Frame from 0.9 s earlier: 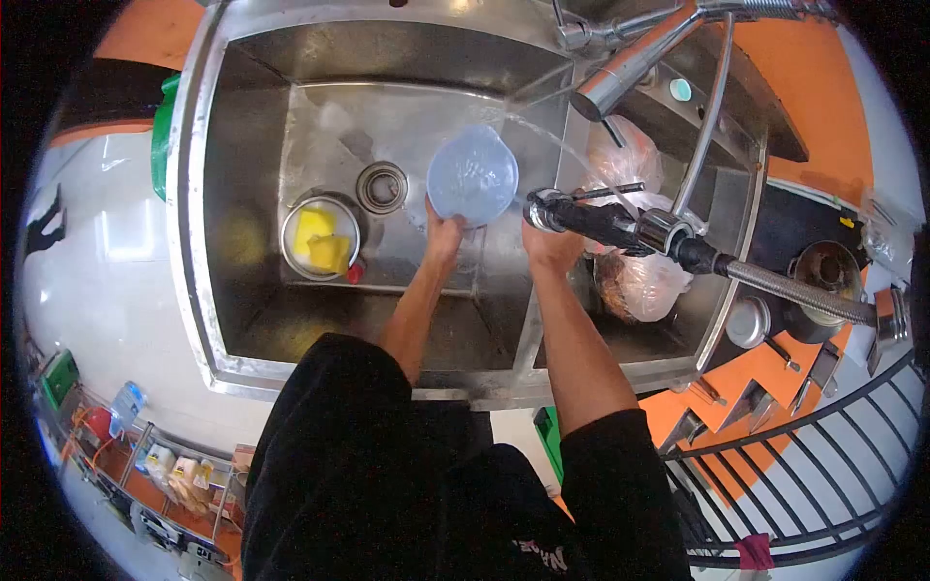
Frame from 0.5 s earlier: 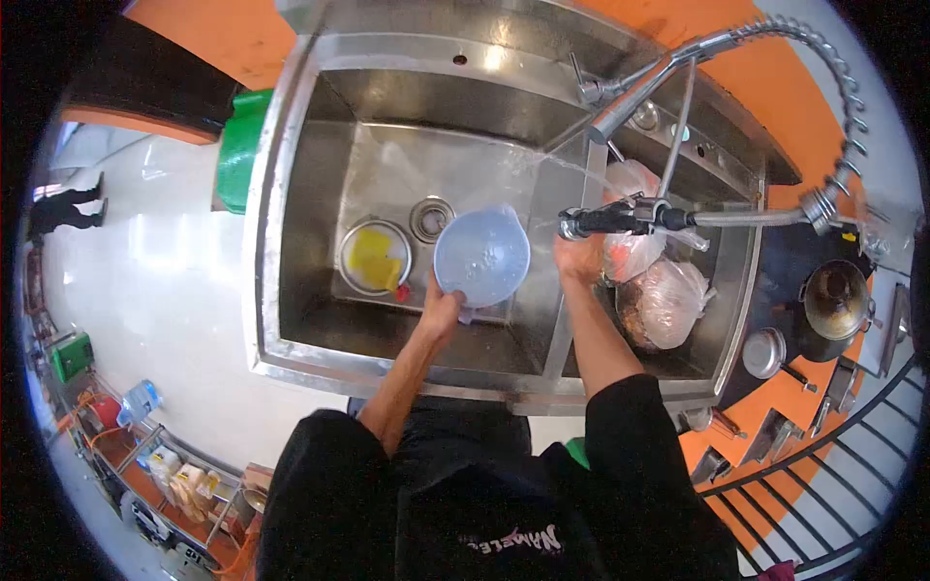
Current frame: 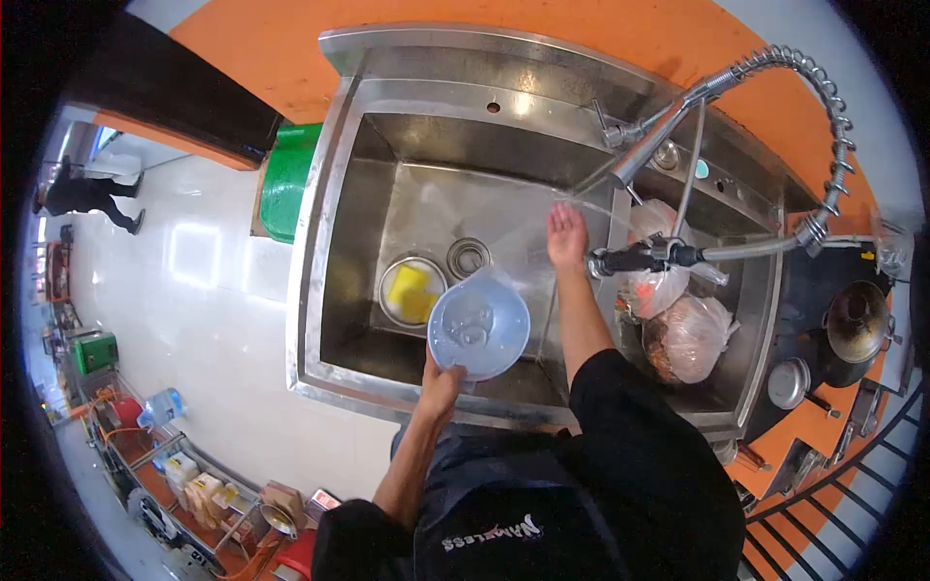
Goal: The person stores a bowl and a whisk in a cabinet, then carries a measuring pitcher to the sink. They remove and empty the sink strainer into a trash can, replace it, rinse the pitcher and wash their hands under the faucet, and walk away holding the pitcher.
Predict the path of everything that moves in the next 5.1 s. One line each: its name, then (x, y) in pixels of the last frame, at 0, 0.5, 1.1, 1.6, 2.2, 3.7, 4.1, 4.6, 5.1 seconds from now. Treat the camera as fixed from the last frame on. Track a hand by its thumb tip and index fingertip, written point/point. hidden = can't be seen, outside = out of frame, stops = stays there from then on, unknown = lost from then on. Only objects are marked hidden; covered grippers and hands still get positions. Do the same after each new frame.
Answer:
translucent plastic measuring pitcher: (478, 328) (476, 329) (504, 329) (507, 325) (507, 335) (532, 327) (480, 361) (388, 383) (369, 395)
left hand: (463, 369)/(450, 332) (464, 372)/(453, 341) (489, 376)/(477, 336) (501, 373)/(482, 337) (471, 353)/(460, 302) (409, 426)/(409, 395) (332, 453)/(330, 433) (309, 463)/(309, 449) (299, 455)/(300, 441)
right hand: (578, 213)/(567, 208) (527, 260)/(519, 267) (536, 359)/(512, 353) (520, 367)/(519, 351) (537, 373)/(526, 353) (591, 356)/(587, 345) (526, 390)/(525, 376) (417, 411)/(426, 390) (390, 423)/(402, 396)

